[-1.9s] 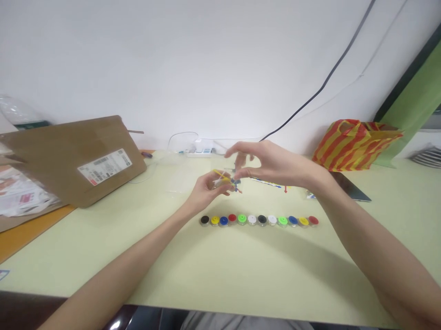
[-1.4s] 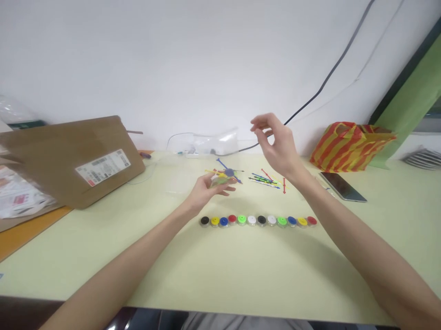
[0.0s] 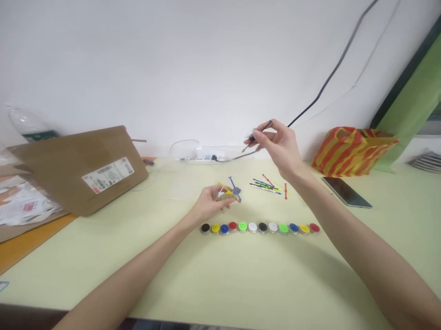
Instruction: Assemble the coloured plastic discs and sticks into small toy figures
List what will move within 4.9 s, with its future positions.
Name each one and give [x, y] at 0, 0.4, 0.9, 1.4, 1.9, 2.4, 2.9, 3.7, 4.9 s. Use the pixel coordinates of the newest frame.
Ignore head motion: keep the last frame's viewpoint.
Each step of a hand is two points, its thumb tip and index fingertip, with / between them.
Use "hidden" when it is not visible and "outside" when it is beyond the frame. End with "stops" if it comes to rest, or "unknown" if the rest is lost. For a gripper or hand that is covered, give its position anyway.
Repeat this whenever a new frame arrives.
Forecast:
black disc-and-stick piece: [253, 138] [240, 184] [233, 191] [235, 193] [227, 183] [229, 184] [227, 186] hidden hidden
left hand: [238, 199]/[233, 195] [241, 203]/[237, 198] [242, 203]/[239, 198] [243, 208]/[241, 191] [238, 195]/[235, 190] [238, 197]/[239, 191] [234, 198]/[236, 189] [218, 177]/[225, 180] [215, 178]/[217, 170]
right hand: [252, 131]/[256, 134] [240, 165]/[241, 168] [236, 167]/[230, 172] [245, 174]/[224, 178] [239, 163]/[220, 143] [235, 157]/[244, 162] [232, 161]/[237, 167] [235, 172]/[238, 178] [233, 183]/[237, 188]

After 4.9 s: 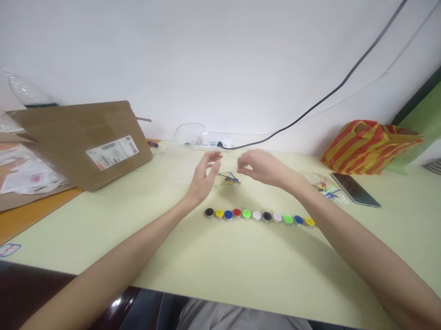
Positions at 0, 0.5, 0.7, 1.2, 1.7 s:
clear plastic bag of toy pieces: [229, 177] [233, 176] [235, 177] [267, 152] [325, 176]
left hand: [221, 163]/[224, 155] [229, 171]/[229, 176] [232, 173]/[230, 177] [226, 167]/[229, 169] [227, 170]/[229, 172]
right hand: [239, 170]/[243, 175] [240, 171]/[239, 173] [236, 172]/[238, 178] [283, 139]/[279, 145] [331, 161]/[323, 161]

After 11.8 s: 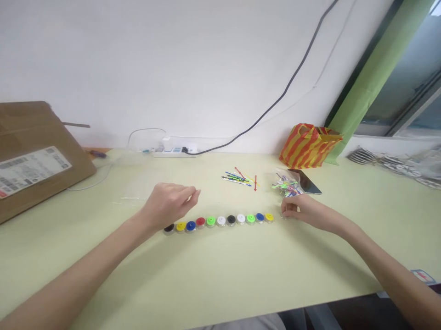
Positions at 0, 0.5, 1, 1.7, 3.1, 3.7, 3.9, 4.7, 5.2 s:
red plastic disc: [285, 211] [248, 203] [215, 196] stops
red plastic stick: [256, 182] [256, 183] [256, 184] [255, 182] [222, 187] [216, 188] [213, 190] [207, 195] [206, 195]
left hand: [197, 191]/[183, 205] [182, 189]/[169, 203] [204, 200]/[209, 194] [212, 203]/[214, 190] [218, 208]/[221, 195] [210, 203]/[215, 193] [207, 201]/[213, 190] [203, 203]/[210, 201] [203, 204]/[208, 202]
right hand: [285, 214]/[286, 219] [242, 199]/[241, 200] [258, 180]/[255, 178] [257, 185]/[259, 185] [225, 190]/[211, 179] [215, 195]/[219, 193] [215, 193]/[214, 197] stops

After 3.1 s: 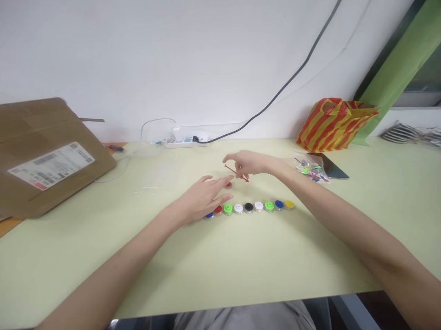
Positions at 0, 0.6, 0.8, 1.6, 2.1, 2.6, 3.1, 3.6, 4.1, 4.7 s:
red plastic disc: [228, 185] [228, 185] [227, 183] [225, 183] [226, 184] [226, 185] [224, 183] [226, 183] [216, 176] [229, 171]
red plastic stick: [236, 173] [230, 175] [227, 176] [221, 181] [221, 182] [221, 183] [220, 182] [220, 183] [214, 173] [224, 169]
left hand: [233, 194]/[235, 181] [224, 190]/[229, 180] [221, 187]/[227, 177] [218, 190]/[224, 188] [218, 190]/[222, 189] [218, 191]/[221, 194] [217, 190]/[223, 188] [212, 185]/[216, 175] [213, 185]/[215, 179] [205, 183]/[216, 172]
right hand: [239, 177]/[224, 166] [229, 181]/[233, 180] [228, 180]/[228, 183] [227, 183]/[230, 186] [229, 182]/[228, 183] [229, 184]/[229, 185] [226, 184]/[225, 185] [227, 182]/[228, 184] [219, 176]/[218, 179] [231, 166]/[224, 160]

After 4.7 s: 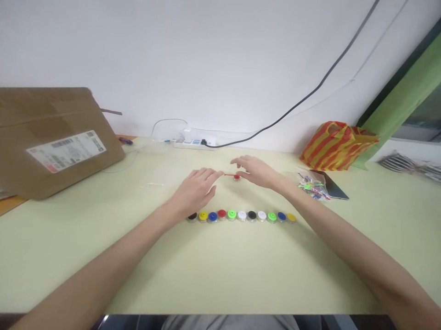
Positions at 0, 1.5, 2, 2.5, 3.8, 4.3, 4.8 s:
yellow plastic disc: [291, 217] [228, 191] [215, 178] [219, 186] [234, 203] stops
yellow plastic stick: hidden hidden [283, 181] [283, 180] [233, 200] stops
left hand: [214, 185]/[225, 176] [230, 194]/[230, 197] [221, 184]/[218, 186] [220, 188]/[225, 183] [248, 212]/[234, 213] [248, 210]/[231, 214] [246, 210]/[224, 218]
right hand: [239, 172]/[232, 166] [277, 176]/[270, 170] [285, 183]/[285, 186] [288, 182]/[288, 186] [247, 198]/[245, 203] [247, 199]/[245, 205] [252, 204]/[245, 208]

